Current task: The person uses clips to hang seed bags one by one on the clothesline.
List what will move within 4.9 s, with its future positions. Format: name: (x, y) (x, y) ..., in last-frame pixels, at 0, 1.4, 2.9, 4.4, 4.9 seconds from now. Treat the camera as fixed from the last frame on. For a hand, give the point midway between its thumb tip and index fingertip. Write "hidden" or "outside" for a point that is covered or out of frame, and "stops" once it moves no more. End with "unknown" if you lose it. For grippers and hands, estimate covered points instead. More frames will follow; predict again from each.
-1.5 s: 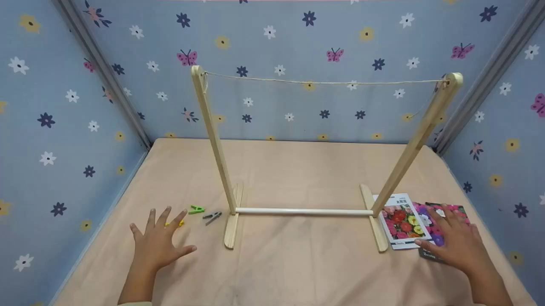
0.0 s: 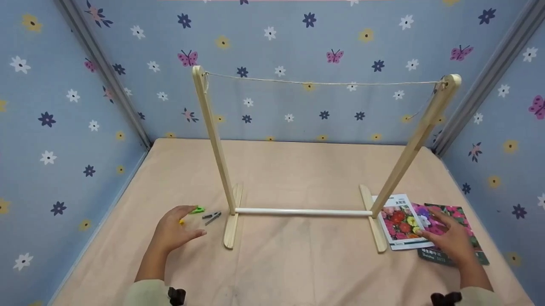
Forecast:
white-bordered seed packet: (402, 221) (401, 222) (403, 218) (430, 211) (425, 208)
left hand: (196, 215) (202, 215) (200, 213) (199, 210) (206, 208)
right hand: (416, 215) (412, 226) (416, 222) (440, 221) (435, 218)

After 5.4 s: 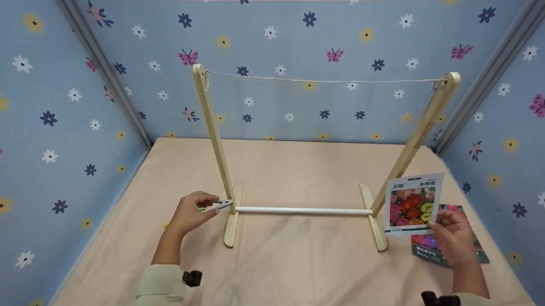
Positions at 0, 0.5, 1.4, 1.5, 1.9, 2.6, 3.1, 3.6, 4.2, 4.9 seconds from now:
gray clothespin: (222, 204) (229, 201) (234, 193) (235, 192) (234, 188) (233, 175) (225, 156) (222, 143) (222, 121) (216, 93)
white-bordered seed packet: (413, 205) (401, 204) (375, 201) (372, 200) (357, 199) (342, 192) (331, 190) (319, 186) (307, 180) (297, 171)
left hand: (214, 202) (219, 199) (223, 191) (224, 189) (223, 185) (221, 171) (214, 150) (211, 137) (211, 116) (205, 88)
right hand: (425, 213) (414, 211) (390, 205) (386, 205) (372, 203) (360, 196) (350, 193) (340, 189) (330, 182) (321, 171)

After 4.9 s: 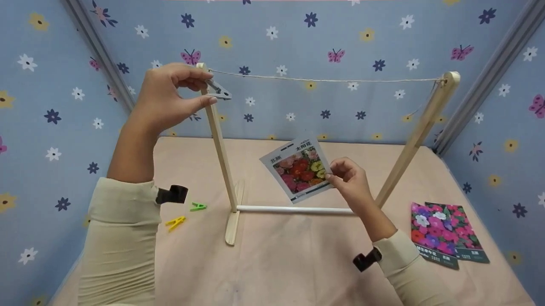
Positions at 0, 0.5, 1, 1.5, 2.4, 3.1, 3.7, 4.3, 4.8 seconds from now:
gray clothespin: (219, 92) (213, 77) (215, 72) (220, 71) (224, 74) (226, 74) stops
white-bordered seed packet: (298, 170) (285, 161) (274, 144) (265, 130) (252, 112) (248, 112) (248, 113) (246, 117) (240, 117)
left hand: (208, 86) (200, 68) (199, 60) (203, 57) (210, 62) (216, 65) (219, 64) (220, 67) (211, 67)
right hand: (321, 170) (310, 161) (297, 145) (289, 134) (276, 124) (271, 128) (270, 130) (266, 136) (271, 137)

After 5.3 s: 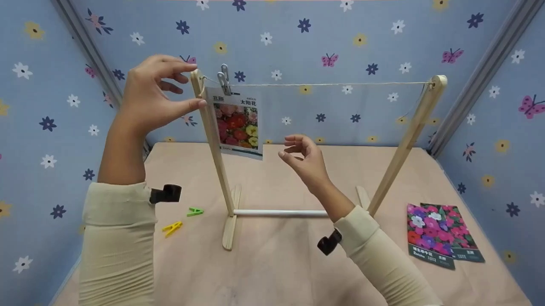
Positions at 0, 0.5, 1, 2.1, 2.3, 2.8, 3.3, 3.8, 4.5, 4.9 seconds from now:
left hand: (196, 81) (182, 96) (185, 114) (190, 141) (192, 147) (193, 158) (194, 169) (186, 180) (177, 193) (170, 202)
right hand: (277, 143) (284, 148) (295, 159) (317, 171) (320, 174) (335, 179) (352, 181) (373, 187) (406, 192) (424, 198)

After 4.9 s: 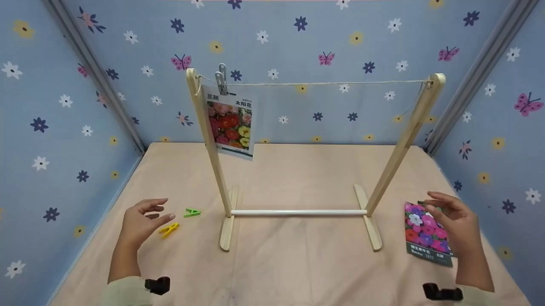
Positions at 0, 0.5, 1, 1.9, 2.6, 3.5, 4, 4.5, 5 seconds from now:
yellow clothespin: (169, 229) (169, 229) (169, 229) (169, 229) (171, 229) (180, 227) (195, 221) (203, 216) (213, 211)
purple and pink petunia seed packet: (427, 233) (427, 233) (427, 233) (427, 233) (428, 232) (421, 231) (417, 224) (421, 222) (422, 216)
left hand: (167, 203) (161, 210) (162, 222) (160, 230) (161, 229) (169, 227) (185, 220) (192, 215) (201, 210)
right hand: (421, 196) (436, 205) (442, 216) (438, 230) (435, 236) (432, 233) (428, 228) (429, 225) (429, 218)

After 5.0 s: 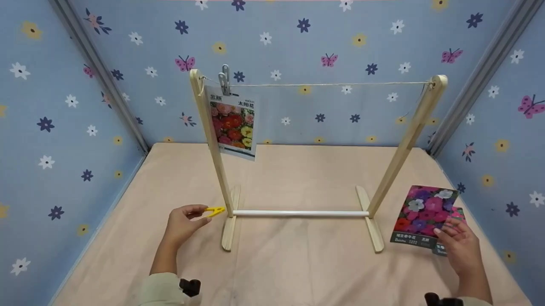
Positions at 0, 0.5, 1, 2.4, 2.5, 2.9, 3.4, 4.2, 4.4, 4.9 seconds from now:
yellow clothespin: (215, 211) (222, 209) (230, 207) (247, 181) (248, 180) (254, 170) (262, 151) (265, 108) (269, 101) (274, 88)
purple and pink petunia seed packet: (423, 217) (412, 212) (395, 209) (350, 193) (347, 192) (341, 187) (334, 181) (326, 163) (324, 160) (311, 151)
left hand: (203, 210) (210, 208) (218, 205) (236, 176) (237, 174) (244, 165) (249, 147) (249, 105) (251, 98) (256, 82)
right hand: (431, 220) (419, 215) (403, 211) (364, 191) (362, 190) (358, 184) (350, 179) (343, 163) (341, 159) (330, 151)

